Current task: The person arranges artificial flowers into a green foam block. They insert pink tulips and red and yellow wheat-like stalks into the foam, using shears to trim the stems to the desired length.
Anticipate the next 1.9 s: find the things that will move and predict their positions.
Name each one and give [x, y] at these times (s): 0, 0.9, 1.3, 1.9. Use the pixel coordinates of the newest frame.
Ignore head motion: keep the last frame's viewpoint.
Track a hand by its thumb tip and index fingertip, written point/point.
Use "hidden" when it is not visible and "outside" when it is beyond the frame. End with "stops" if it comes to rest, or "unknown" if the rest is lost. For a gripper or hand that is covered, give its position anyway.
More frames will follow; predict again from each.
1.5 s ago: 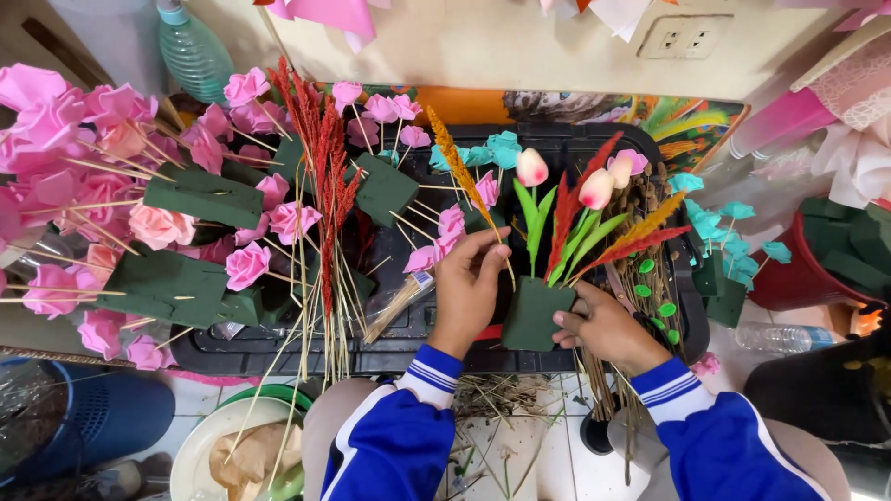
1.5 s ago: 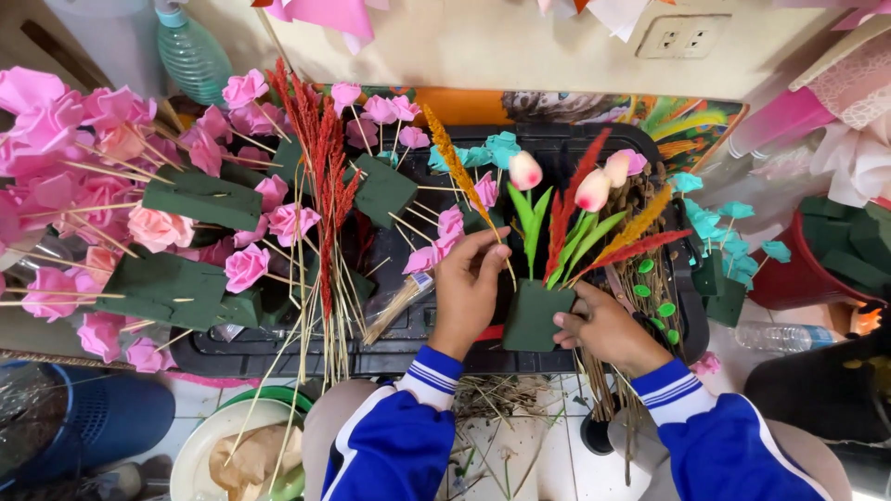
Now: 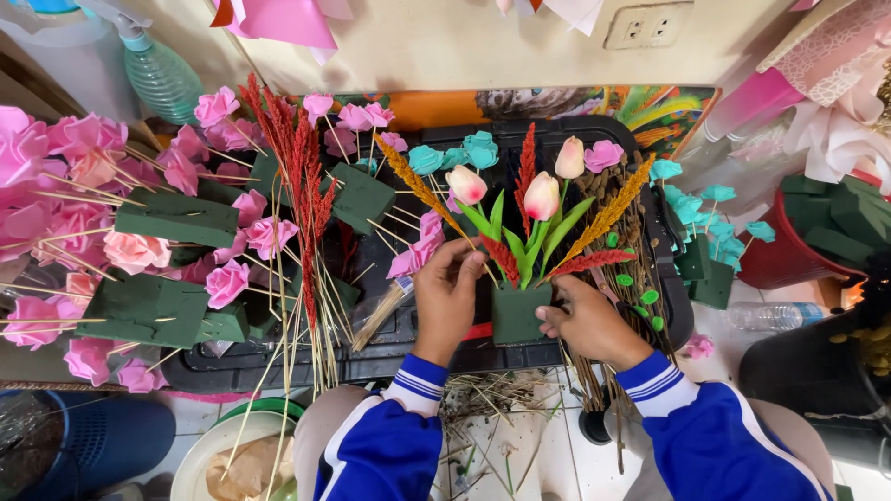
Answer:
yellow wheat-like stalk: [432, 200] [452, 203] [433, 201] [446, 199]
right hand: [544, 310]/[542, 287] [542, 309]/[534, 295] [503, 297]/[531, 260] [520, 293]/[518, 275]

